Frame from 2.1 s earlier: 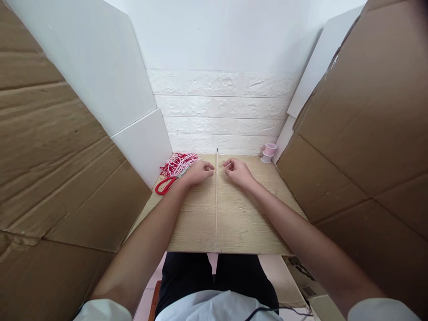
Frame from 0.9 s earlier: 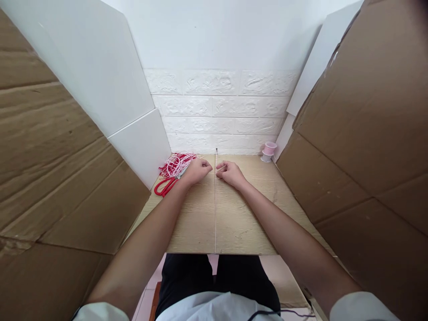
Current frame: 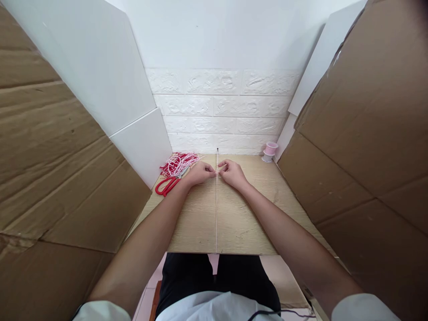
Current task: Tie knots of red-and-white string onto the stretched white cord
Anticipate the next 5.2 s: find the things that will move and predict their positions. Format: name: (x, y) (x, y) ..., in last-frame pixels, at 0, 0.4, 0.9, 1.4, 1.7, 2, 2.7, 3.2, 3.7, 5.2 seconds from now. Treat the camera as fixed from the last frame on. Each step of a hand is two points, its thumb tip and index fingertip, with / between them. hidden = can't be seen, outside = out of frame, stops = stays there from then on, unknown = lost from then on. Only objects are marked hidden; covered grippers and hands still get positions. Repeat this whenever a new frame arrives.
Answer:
left hand: (216, 175)/(215, 176) (216, 173)/(215, 173) (215, 173)/(213, 177) (214, 173)/(212, 176) (213, 172)/(211, 175) (212, 171)/(210, 174) (214, 172)/(213, 174) (209, 169)/(209, 171) (207, 161)/(206, 163) (203, 154)/(200, 154)
right hand: (224, 173)/(219, 167) (220, 173)/(219, 174) (221, 174)/(223, 178) (223, 172)/(224, 177) (224, 171)/(225, 175) (224, 171)/(225, 174) (224, 173)/(224, 174) (234, 168)/(231, 166) (244, 156)/(242, 160) (244, 163)/(247, 156)

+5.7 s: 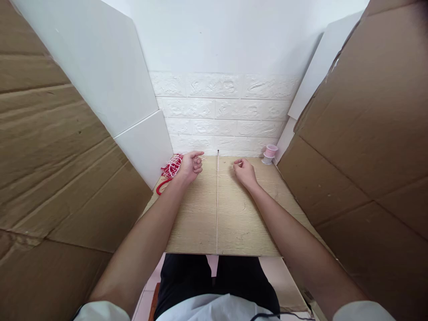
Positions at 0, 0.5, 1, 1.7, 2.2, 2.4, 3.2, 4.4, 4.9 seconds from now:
thin pale knotting string: (218, 169) (218, 169) (209, 172) (209, 173) (218, 169) (218, 170) (218, 173) stops
left hand: (201, 155)/(202, 153) (201, 155)/(203, 152) (206, 157)/(208, 151) (204, 161)/(204, 157) (202, 162)/(201, 158) (203, 164)/(203, 161) (206, 170)/(207, 170) (207, 170)/(208, 170) (213, 175)/(213, 175)
right hand: (236, 165)/(235, 164) (239, 163)/(238, 163) (206, 184)/(202, 184) (207, 177)/(208, 186) (227, 161)/(230, 173) (237, 166)/(245, 176) (229, 175)/(230, 177) (231, 187)/(222, 177) (228, 183)/(218, 174)

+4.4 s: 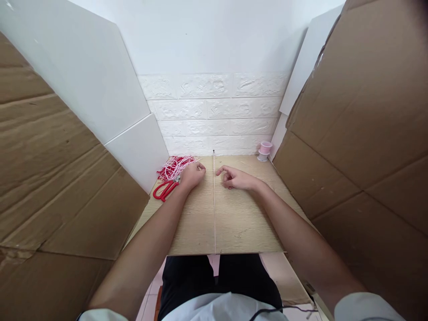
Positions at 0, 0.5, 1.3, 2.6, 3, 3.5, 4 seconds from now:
thin pale knotting string: (214, 174) (213, 173) (213, 175) (209, 171) (206, 168) stops
left hand: (203, 171)/(205, 171) (209, 176)/(209, 176) (214, 184)/(215, 181) (200, 161)/(200, 162) (181, 153)/(179, 151) (183, 152)/(180, 154) (182, 148)/(180, 148)
right hand: (227, 186)/(218, 177) (225, 183)/(214, 174) (220, 183)/(211, 177) (218, 180)/(213, 174) stops

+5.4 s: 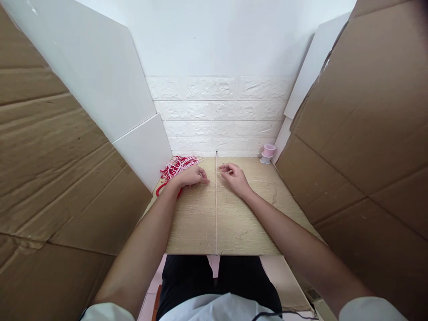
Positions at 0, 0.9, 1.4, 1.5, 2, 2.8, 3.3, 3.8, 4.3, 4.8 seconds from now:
thin pale knotting string: (215, 175) (216, 174) (216, 174) (216, 174) (216, 174) (217, 175) (217, 180) (217, 185) stops
left hand: (210, 184)/(206, 183) (210, 168)/(209, 165) (207, 167)/(205, 166) (206, 167)/(204, 167) (204, 166)/(202, 165) (208, 175)/(209, 175) (208, 187)/(207, 186) (210, 188)/(209, 186) (214, 191)/(211, 188) (216, 189)/(212, 188)
right hand: (223, 175)/(219, 171) (236, 176)/(230, 165) (232, 170)/(230, 167) (232, 171)/(231, 167) (233, 170)/(235, 164) (233, 166)/(232, 166) (231, 168)/(232, 179) (230, 190)/(232, 189) (227, 191)/(231, 189) (225, 191)/(229, 189)

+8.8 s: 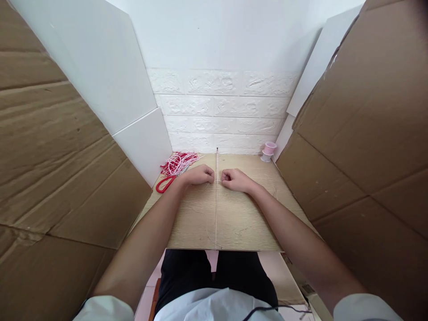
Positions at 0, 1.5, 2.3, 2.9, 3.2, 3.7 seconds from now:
thin pale knotting string: (217, 181) (217, 177) (217, 174) (217, 172) stops
left hand: (213, 182)/(212, 184) (213, 178)/(210, 181) (210, 174)/(211, 174) (211, 173)/(211, 176) (208, 172)/(209, 174) (208, 171)/(208, 174)
right hand: (224, 183)/(225, 183) (225, 179)/(224, 179) (225, 176)/(224, 173) (225, 174)/(225, 176) (228, 172)/(227, 174) (228, 171)/(228, 173)

